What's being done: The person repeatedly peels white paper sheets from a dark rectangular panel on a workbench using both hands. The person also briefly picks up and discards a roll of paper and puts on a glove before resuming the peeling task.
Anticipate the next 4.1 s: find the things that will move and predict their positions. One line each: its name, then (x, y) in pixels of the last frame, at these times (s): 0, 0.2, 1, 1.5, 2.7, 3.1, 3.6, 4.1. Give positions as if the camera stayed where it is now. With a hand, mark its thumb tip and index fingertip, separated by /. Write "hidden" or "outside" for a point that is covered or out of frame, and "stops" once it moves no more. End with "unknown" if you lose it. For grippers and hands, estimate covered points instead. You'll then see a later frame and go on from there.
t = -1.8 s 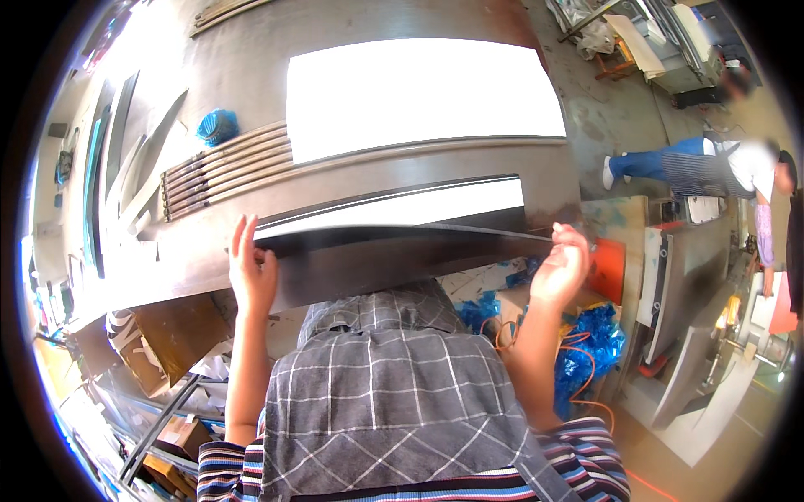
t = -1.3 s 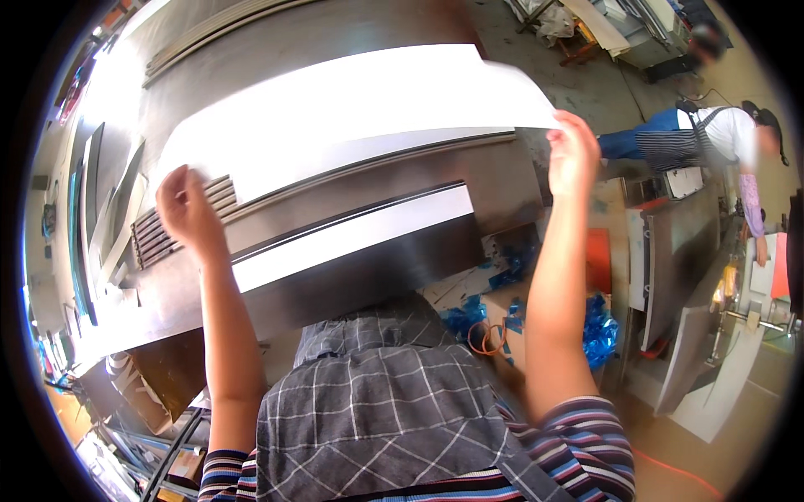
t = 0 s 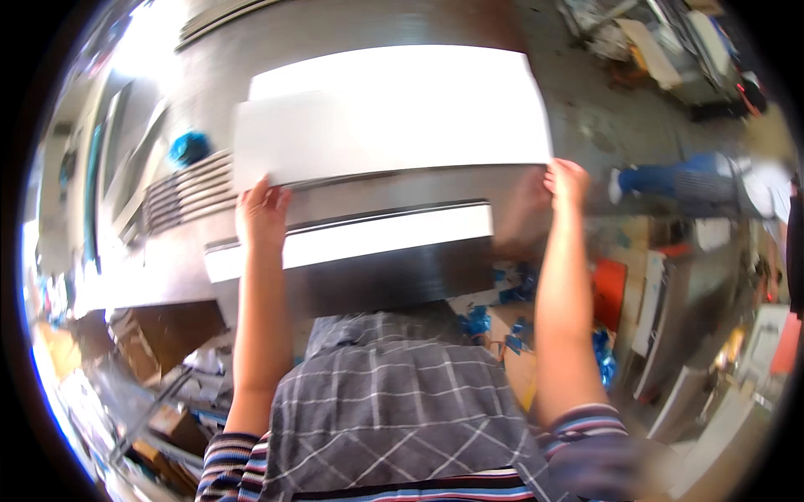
dark rectangular sheet with white backing: (396, 128) (390, 119) (388, 118) (398, 124) (365, 106) stops
bunch of dark and white offcut strips: (358, 256) (358, 256) (358, 256) (358, 256) (253, 292) (87, 230) (105, 177) (120, 169)
left hand: (263, 181)/(257, 186) (259, 182)/(260, 188) (266, 187)/(258, 196) (377, 184)/(361, 142) (191, 321)/(189, 298) (102, 321)/(96, 306) (113, 242)/(109, 240) (115, 235)/(110, 244)
right hand: (549, 158)/(551, 159) (556, 160)/(556, 161) (557, 158)/(557, 160) (412, 185)/(437, 139) (454, 246)/(450, 230) (158, 57)/(186, 20) (244, 244)/(247, 242) (229, 268)/(238, 252)

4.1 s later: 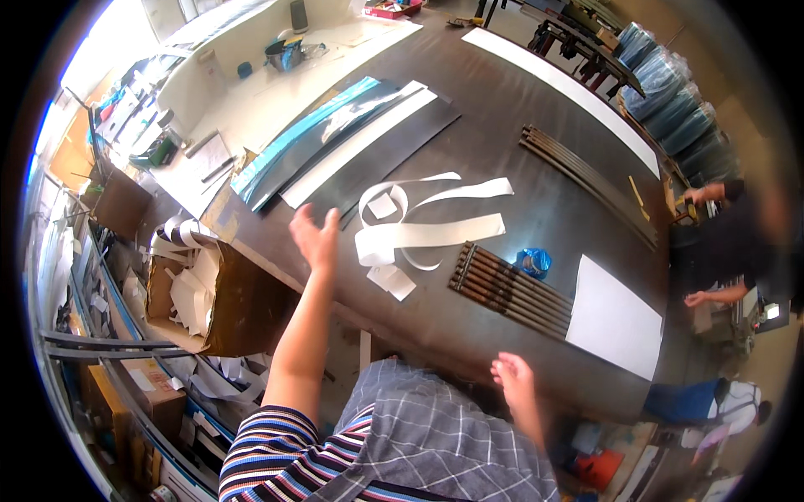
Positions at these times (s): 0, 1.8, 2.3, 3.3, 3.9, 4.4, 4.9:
bunch of curled white paper strips: (417, 228) (369, 331) (244, 304) hidden (233, 304) (233, 304) hidden
single white paper strip: (364, 349) (364, 349) (364, 349) (364, 349) (303, 335) (122, 292) hidden
left hand: (335, 212)/(305, 205) (347, 345)/(354, 333) (199, 335)/(202, 326) (333, 405)/(333, 407) (332, 382)/(327, 377) (173, 310)/(162, 302) (337, 386)/(334, 378)
right hand: (495, 363)/(498, 353) (354, 354)/(346, 337) (284, 317)/(279, 293) (358, 255)/(375, 258) (360, 248)/(367, 250) (312, 265)/(328, 267) (421, 407)/(425, 411)

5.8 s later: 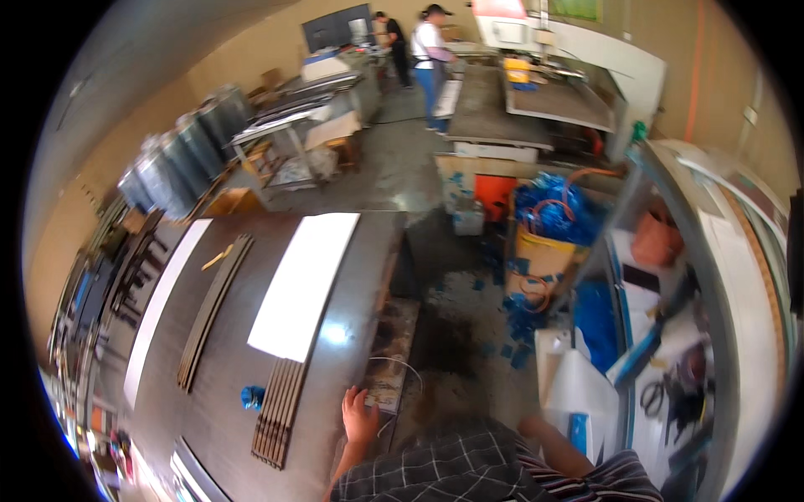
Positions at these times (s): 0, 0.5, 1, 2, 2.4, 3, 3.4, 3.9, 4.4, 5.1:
black glove with yellow cuff: (685, 404) (685, 404) (685, 404) (591, 377) (499, 390) (505, 393) (454, 386) (448, 400) (385, 364) (350, 320)
left hand: (374, 409)/(364, 393) (387, 413)/(389, 403) (378, 406)/(380, 396) (484, 409)/(491, 387) (481, 421)/(494, 409) (480, 418)/(488, 414) (438, 380)/(440, 380) (428, 394)/(430, 399) (398, 400)/(399, 399) (388, 325)/(390, 326)
right hand: (519, 438)/(525, 435) (501, 490)/(505, 493) (619, 428)/(617, 429) (616, 373)/(609, 358) (514, 382)/(500, 375) (517, 366)/(516, 375) (525, 347)/(520, 353) (443, 400)/(442, 397) (356, 352)/(342, 357) (325, 283)/(304, 314)

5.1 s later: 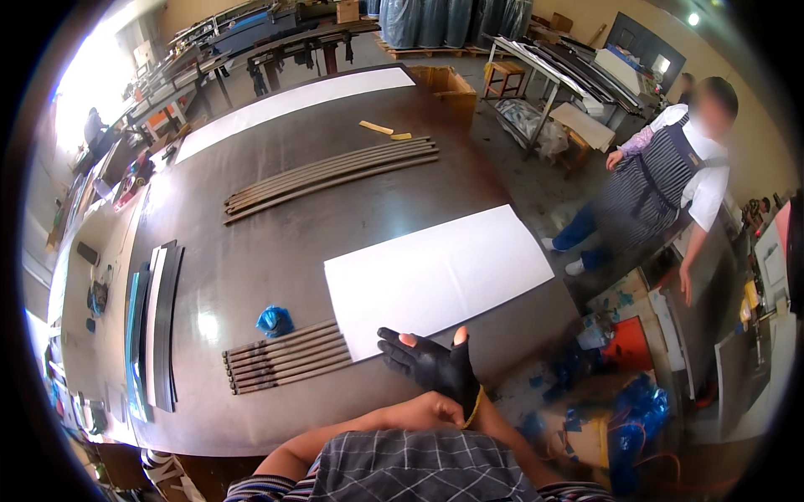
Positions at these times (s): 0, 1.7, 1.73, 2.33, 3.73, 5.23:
dark rectangular sheet with white backing: (440, 281) (440, 281) (440, 281) (440, 281) (440, 281) (458, 301)
long metal rod: (342, 366) (342, 366) (342, 366) (342, 366) (337, 370) (366, 375)
white backing paper sheet: hidden hidden hidden hidden (439, 292) (458, 301)
left hand: (458, 430)/(458, 430) (201, 336)/(156, 270) (199, 341)/(150, 277) (222, 346)/(137, 320) (325, 380)/(317, 373) (334, 393)/(325, 382)
right hand: (459, 328)/(408, 339) (511, 347)/(495, 359) (511, 345)/(496, 358) (459, 350)/(462, 351) (551, 284)/(551, 293) (527, 293)/(544, 270)

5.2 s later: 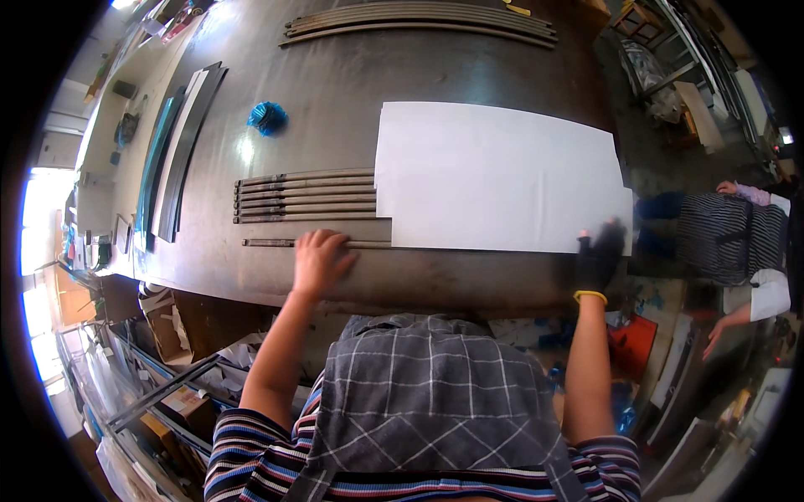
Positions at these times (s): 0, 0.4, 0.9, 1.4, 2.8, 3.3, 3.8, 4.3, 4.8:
dark rectangular sheet with white backing: (513, 203) (459, 229) stops
long metal rod: (383, 245) (388, 246) (365, 257) (361, 256) (355, 258) (329, 266) stops
white backing paper sheet: (513, 203) (518, 208) (518, 208) (515, 208) (519, 207) (576, 233) (525, 208) (649, 231) (123, 156)
left hand: (342, 255)/(336, 239) (365, 254)/(355, 244) (344, 263)/(334, 253) (346, 263)/(336, 252) (352, 261)/(340, 253) (334, 271)/(327, 260) (467, 277)/(469, 260) (465, 279)/(467, 255) (160, 208)/(151, 197)
right hand: (587, 234)/(614, 222) (400, 267)/(429, 226) (385, 256)/(391, 255) (390, 251)/(399, 252) (387, 248)/(392, 250) (618, 276)/(623, 278) (521, 237)/(554, 238) (620, 263)/(609, 248) (364, 286)/(371, 268)

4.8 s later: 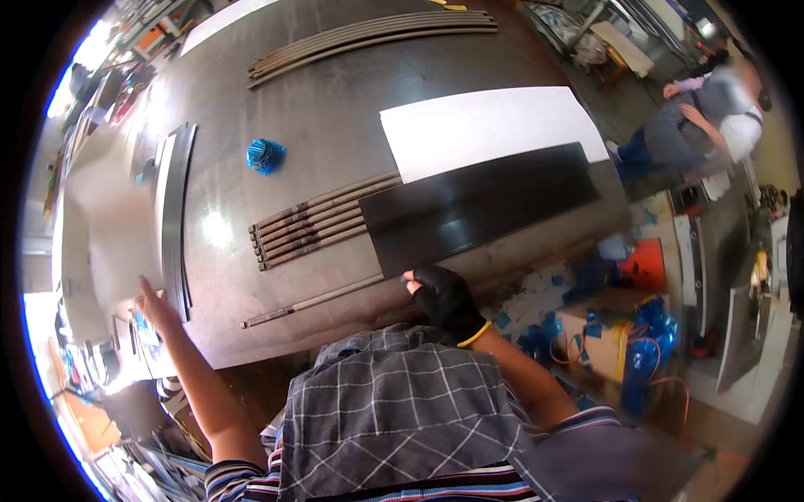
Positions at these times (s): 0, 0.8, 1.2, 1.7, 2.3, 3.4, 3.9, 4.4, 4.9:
long metal rod: (377, 279) (359, 284) (370, 281) stops
left hand: (162, 285)/(149, 276) (322, 304)/(314, 297) (314, 309)/(305, 302) (321, 308)/(310, 301) (319, 308)/(303, 299) (328, 298)/(317, 292) (314, 310)/(305, 301) (313, 312)/(306, 304) (321, 307)/(311, 296)
right hand: (419, 284)/(418, 266) (354, 295)/(373, 252) (543, 207)/(567, 188) (464, 244)/(485, 209) (519, 212)/(549, 191) (414, 262)/(441, 224) (569, 193)/(593, 185) (467, 245)/(490, 208) (428, 275)/(445, 246)

